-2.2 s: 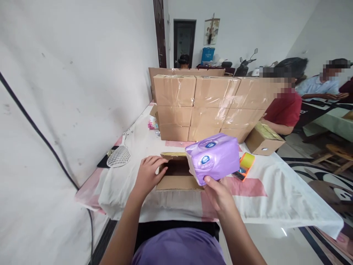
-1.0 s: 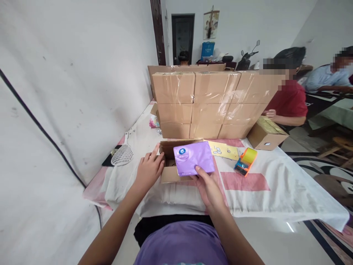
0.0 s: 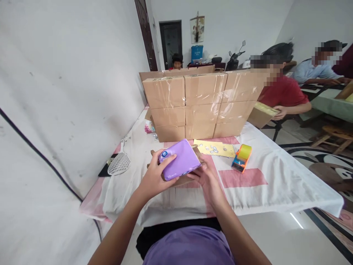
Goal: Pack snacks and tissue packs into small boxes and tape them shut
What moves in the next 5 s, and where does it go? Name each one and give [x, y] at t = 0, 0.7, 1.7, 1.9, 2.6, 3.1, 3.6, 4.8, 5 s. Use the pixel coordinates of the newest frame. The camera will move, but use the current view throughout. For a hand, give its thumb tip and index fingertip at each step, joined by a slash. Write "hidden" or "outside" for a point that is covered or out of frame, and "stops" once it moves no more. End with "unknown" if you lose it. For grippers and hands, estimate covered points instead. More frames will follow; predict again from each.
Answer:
purple tissue pack: [180, 160] [173, 165] [181, 167] [178, 158] [177, 152] [181, 156] stops
small cardboard box: [185, 179] [190, 160] [181, 151] [182, 157] [179, 156] [180, 159] [179, 160] [179, 156] [178, 154]
left hand: [176, 175]/[176, 156] [166, 180]/[168, 161] [175, 182]/[178, 160] [174, 169]/[175, 150] [174, 161]/[174, 146] [175, 162]/[175, 163] [161, 163]/[164, 158] [155, 159]/[159, 147] [155, 158]/[159, 147]
right hand: [201, 163]/[198, 156] [192, 154]/[194, 140] [195, 145]/[195, 147] [195, 144]/[194, 146] [196, 145]/[198, 149] [197, 146]/[199, 149] [198, 146]/[196, 140] [194, 142]/[190, 141] [192, 139]/[190, 137]

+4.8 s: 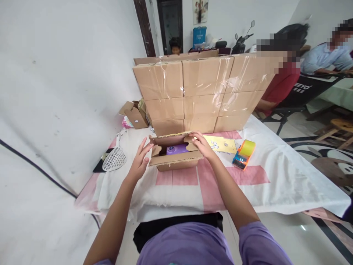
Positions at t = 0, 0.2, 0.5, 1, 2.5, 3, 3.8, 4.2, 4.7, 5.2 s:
small cardboard box: [175, 154] [175, 151] [176, 152] [176, 151] [173, 145] stops
orange and blue tape dispenser with yellow roll: [244, 154] [244, 154] [244, 154] [244, 154] [204, 159] [211, 154] [232, 157] [225, 155] [223, 151] [223, 151]
strip of clear tape: hidden hidden hidden hidden hidden [206, 176] [169, 168] [173, 169] [166, 166] [167, 144]
left hand: [149, 158]/[154, 144] [149, 157]/[154, 143] [147, 173]/[157, 148] [161, 152]/[161, 149] [204, 169]/[205, 171] [205, 178]/[206, 186] [168, 165]/[172, 167] [173, 164]/[177, 165] [168, 168]/[162, 156] [166, 156]/[168, 149]
right hand: [192, 139]/[188, 137] [190, 135]/[189, 132] [193, 134]/[190, 129] [221, 140]/[222, 135] [211, 149]/[203, 160] [225, 142]/[215, 150] [247, 147]/[240, 159] [231, 147]/[229, 146] [169, 157]/[169, 161] [164, 136]/[166, 137]

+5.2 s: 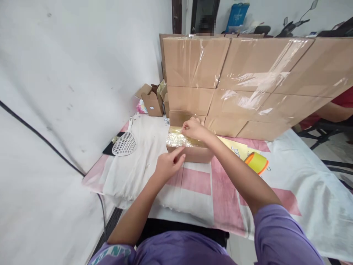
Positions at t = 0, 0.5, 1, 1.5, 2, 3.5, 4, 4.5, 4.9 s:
small white label sticker: hidden hidden hidden hidden [239, 142] [214, 153] [210, 151] [210, 153] hidden
right hand: [182, 133]/[183, 134] [181, 133]/[188, 127] [261, 135]/[262, 137] [240, 152]/[238, 147] [241, 143]/[242, 144] [214, 154]/[214, 154] [211, 159]/[207, 148] [211, 161]/[207, 150] [210, 161]/[206, 150]

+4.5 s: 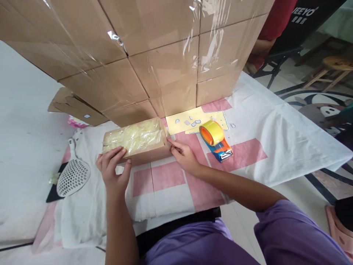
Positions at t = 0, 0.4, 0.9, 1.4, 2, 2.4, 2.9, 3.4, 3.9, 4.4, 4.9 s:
small cardboard box: [137, 143] [135, 142] [136, 147] [136, 152] [137, 152] [136, 151] [123, 154] [303, 101] [251, 67] [239, 68] [216, 70]
small cardboard box: [78, 108] [78, 108] [78, 108] [78, 108] [78, 108] [78, 108] [78, 108] [78, 108] [78, 108] [73, 104] [27, 126]
small white label sticker: [168, 140] hidden hidden hidden hidden hidden [167, 160] hidden hidden hidden hidden
left hand: [130, 159]/[127, 151] [130, 159]/[126, 152] [129, 163]/[124, 158] [125, 163]/[121, 159] [124, 162]/[121, 159] [124, 163]/[120, 159] [109, 161]/[80, 148] [269, 101]/[283, 84] [126, 129]/[130, 128] [64, 117]/[52, 108] [2, 150]/outside
right hand: [171, 148]/[165, 138] [170, 150]/[164, 138] [165, 166]/[168, 129] [167, 152]/[163, 135] [168, 150]/[165, 141] [168, 150]/[164, 135] [157, 190]/[174, 127] [282, 121]/outside [239, 76]/[260, 64] [132, 110]/[128, 110] [112, 131]/[108, 130]

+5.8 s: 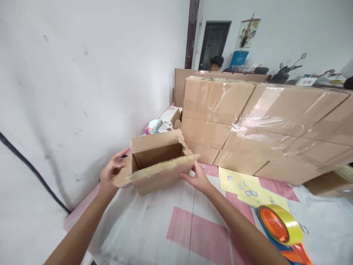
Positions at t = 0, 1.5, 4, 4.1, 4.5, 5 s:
small cardboard box: [158, 163] [151, 139] [198, 216] [202, 217] [202, 221] [202, 221]
pink and white wipes pack: [154, 127] hidden hidden hidden hidden [206, 168]
right hand: [180, 173]/[187, 151] [160, 143]/[166, 136] outside/[259, 223] outside/[270, 220] unknown

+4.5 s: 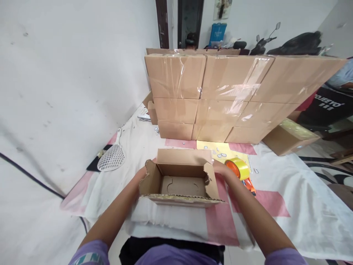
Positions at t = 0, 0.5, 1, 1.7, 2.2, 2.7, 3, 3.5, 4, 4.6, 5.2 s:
small cardboard box: [181, 181] [181, 181] [181, 181] [186, 190] [187, 192] [187, 185] [187, 167] [187, 164] [186, 166] [185, 165] [182, 162]
orange and blue tape dispenser with yellow roll: [240, 174] [240, 174] [240, 174] [240, 174] [240, 174] [240, 174] [240, 174] [240, 174] [240, 174] [240, 174] [229, 182]
pink and white wipes pack: hidden [179, 139] [174, 170] [178, 188] [186, 191] [186, 191] [186, 191] [186, 191] hidden hidden hidden

